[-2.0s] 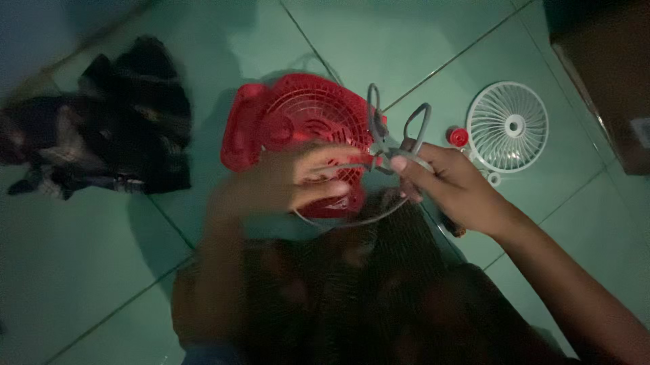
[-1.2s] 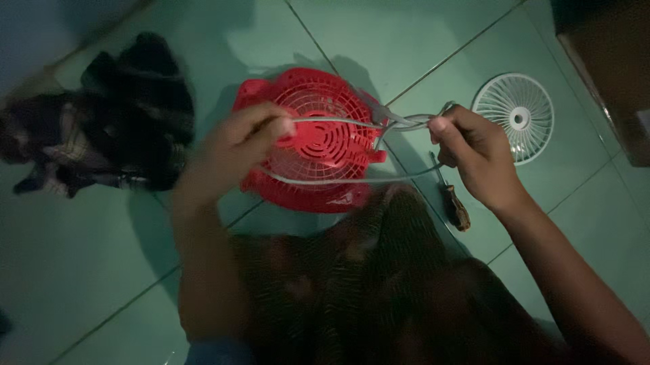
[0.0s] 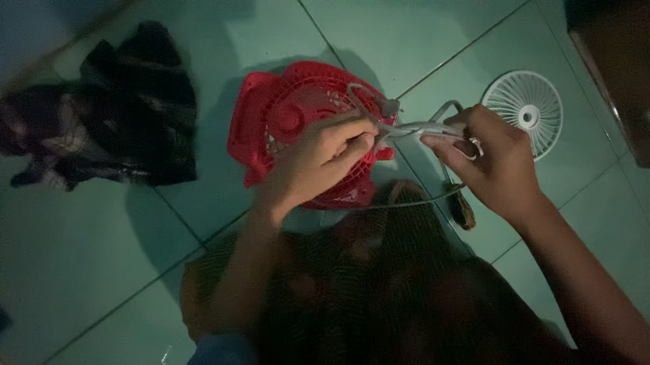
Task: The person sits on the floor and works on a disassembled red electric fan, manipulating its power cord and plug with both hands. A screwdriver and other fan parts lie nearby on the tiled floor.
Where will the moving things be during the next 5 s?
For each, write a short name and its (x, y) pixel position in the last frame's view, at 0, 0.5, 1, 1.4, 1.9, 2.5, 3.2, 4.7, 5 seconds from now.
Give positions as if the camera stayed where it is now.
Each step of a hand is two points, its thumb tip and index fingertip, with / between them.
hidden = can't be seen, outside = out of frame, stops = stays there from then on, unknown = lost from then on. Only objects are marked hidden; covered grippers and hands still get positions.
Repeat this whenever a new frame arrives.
red electric fan body: (308, 134) (308, 134) (308, 134) (308, 134) (308, 134) (308, 134) (308, 134) (324, 161) (342, 201)
grey power cord with plug: (414, 130) (428, 134) (435, 130) (440, 163) (398, 184) (394, 144) (413, 140) (414, 135) (409, 133)
left hand: (372, 140)/(378, 136) (366, 146)/(380, 115) (331, 127)/(337, 72) (331, 125)/(337, 66) (286, 96)/(292, 99) (157, 68)/(174, 82) (198, 80)/(210, 73) (244, 166)/(203, 133) (296, 203)/(254, 148)
right hand: (427, 145)/(451, 138) (473, 133)/(483, 141) (577, 146)/(571, 160) (647, 155)/(625, 164) (531, 158)/(512, 174) (602, 135)/(583, 138) outside (400, 175)/(413, 151) (382, 164)/(379, 162)

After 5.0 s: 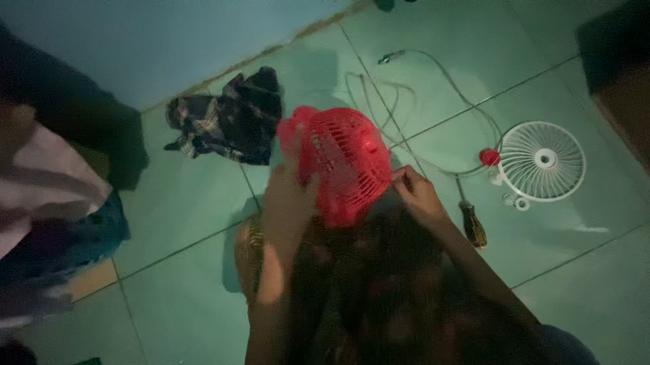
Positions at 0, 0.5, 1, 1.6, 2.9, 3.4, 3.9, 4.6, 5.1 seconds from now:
red electric fan body: (338, 164) (337, 175) (334, 161) (364, 149) stops
grey power cord with plug: (421, 157) (431, 165) (422, 132) (422, 73) (396, 97) (404, 99) (408, 97) (409, 56) (417, 57)
left hand: (316, 178)/(296, 135) (332, 146)/(307, 156) (337, 125)/(314, 135) (340, 161)/(327, 162) (339, 164)/(333, 169) (358, 143)/(360, 150) (362, 114)/(366, 123) (380, 67)/(382, 79) (389, 80)/(383, 75)
right hand: (396, 179)/(396, 180) (386, 152)/(384, 150) (376, 112)/(376, 110) (461, 45)/(454, 48) (347, 153)/(342, 156) (364, 121)/(352, 126) (372, 104)/(361, 102) (383, 66)/(380, 64) (400, 68)/(398, 36)

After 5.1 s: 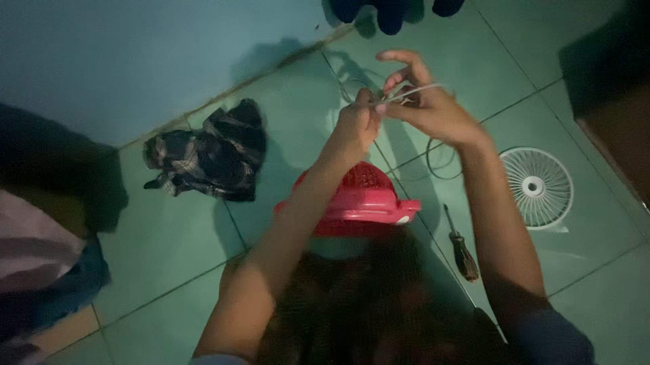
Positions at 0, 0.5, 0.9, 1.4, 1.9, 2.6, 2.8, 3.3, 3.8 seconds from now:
grey power cord with plug: (404, 94) (421, 92) (409, 97) (401, 85) (400, 88) (405, 90) (413, 91) (406, 85) (396, 81)
left hand: (377, 113)/(372, 108) (392, 114)/(395, 116) (395, 107)/(404, 121) (370, 84)/(390, 86) (374, 82)/(395, 84) (379, 87)/(407, 98) (391, 104)/(416, 110) (393, 95)/(417, 97) (380, 87)/(392, 96)
right hand: (387, 110)/(385, 77) (416, 76)/(411, 44) (394, 75)/(390, 63) (401, 82)/(387, 91) (386, 88)/(375, 91) (435, 89)/(450, 112) (449, 79)/(462, 100) (398, 83)/(399, 67) (409, 78)/(399, 88)

